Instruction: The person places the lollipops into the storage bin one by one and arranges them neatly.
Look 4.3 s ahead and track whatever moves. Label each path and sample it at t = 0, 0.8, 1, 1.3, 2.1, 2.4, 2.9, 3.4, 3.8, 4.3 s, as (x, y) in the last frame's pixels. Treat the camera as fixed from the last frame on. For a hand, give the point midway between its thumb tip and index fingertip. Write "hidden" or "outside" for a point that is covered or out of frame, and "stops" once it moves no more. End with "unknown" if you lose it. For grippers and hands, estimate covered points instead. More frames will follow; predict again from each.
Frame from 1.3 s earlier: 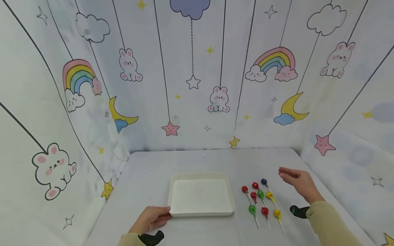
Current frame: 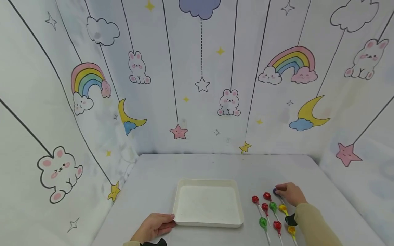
purple lollipop: (275, 191) (278, 188) (279, 183) (271, 172) (202, 171) (186, 183) (183, 189) (185, 189) stops
right hand: (278, 191) (280, 189) (282, 183) (274, 172) (204, 171) (188, 183) (185, 189) (187, 189) (188, 189) (212, 178)

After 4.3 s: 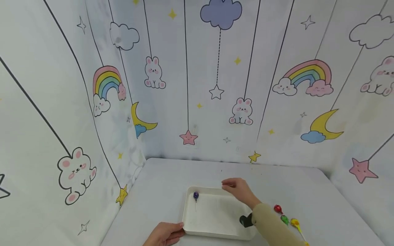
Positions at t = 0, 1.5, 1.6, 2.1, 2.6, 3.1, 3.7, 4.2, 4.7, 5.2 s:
yellow lollipop: (295, 223) (297, 224) (298, 223) (276, 195) (223, 188) (207, 196) stops
right hand: (223, 187) (297, 226) (298, 224) (277, 195) (224, 189) (208, 196) (205, 198) (205, 198) (206, 195) (235, 185)

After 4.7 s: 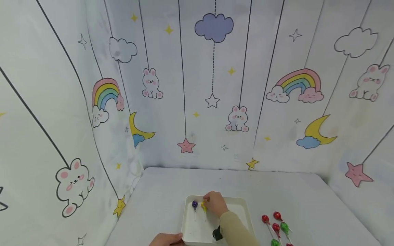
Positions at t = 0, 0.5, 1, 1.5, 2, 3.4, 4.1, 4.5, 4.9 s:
red lollipop: (277, 216) (277, 216) (277, 216) (277, 216) (277, 214) (215, 203) stops
right hand: (205, 203) (234, 192) (282, 203) (278, 216) (278, 215) (215, 204) stops

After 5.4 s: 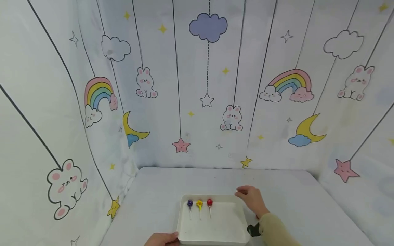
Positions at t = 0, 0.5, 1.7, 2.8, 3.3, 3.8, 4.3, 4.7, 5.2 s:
green lollipop: (277, 223) (277, 223) (278, 218) (219, 198) (219, 203) stops
right hand: (239, 194) (286, 204) (277, 219) (220, 199) (219, 205) (220, 205) (221, 204) (227, 199) (270, 198)

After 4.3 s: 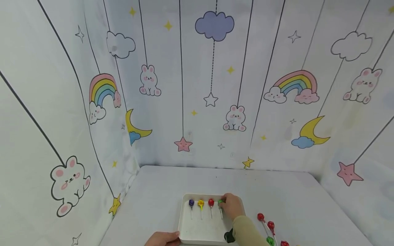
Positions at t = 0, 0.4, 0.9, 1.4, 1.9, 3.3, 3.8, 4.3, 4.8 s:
red lollipop: (271, 226) (271, 226) (271, 226) (271, 226) (272, 225) (229, 204) stops
right hand: (222, 205) (229, 199) (272, 200) (272, 225) (273, 226) (230, 205) (231, 205) (231, 204) (241, 198)

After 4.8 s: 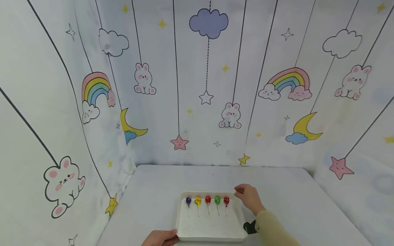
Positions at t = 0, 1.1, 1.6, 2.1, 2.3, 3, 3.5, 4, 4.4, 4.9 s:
yellow lollipop: (293, 242) (293, 242) (278, 221) (263, 202) (229, 197) (194, 216) (193, 220) stops

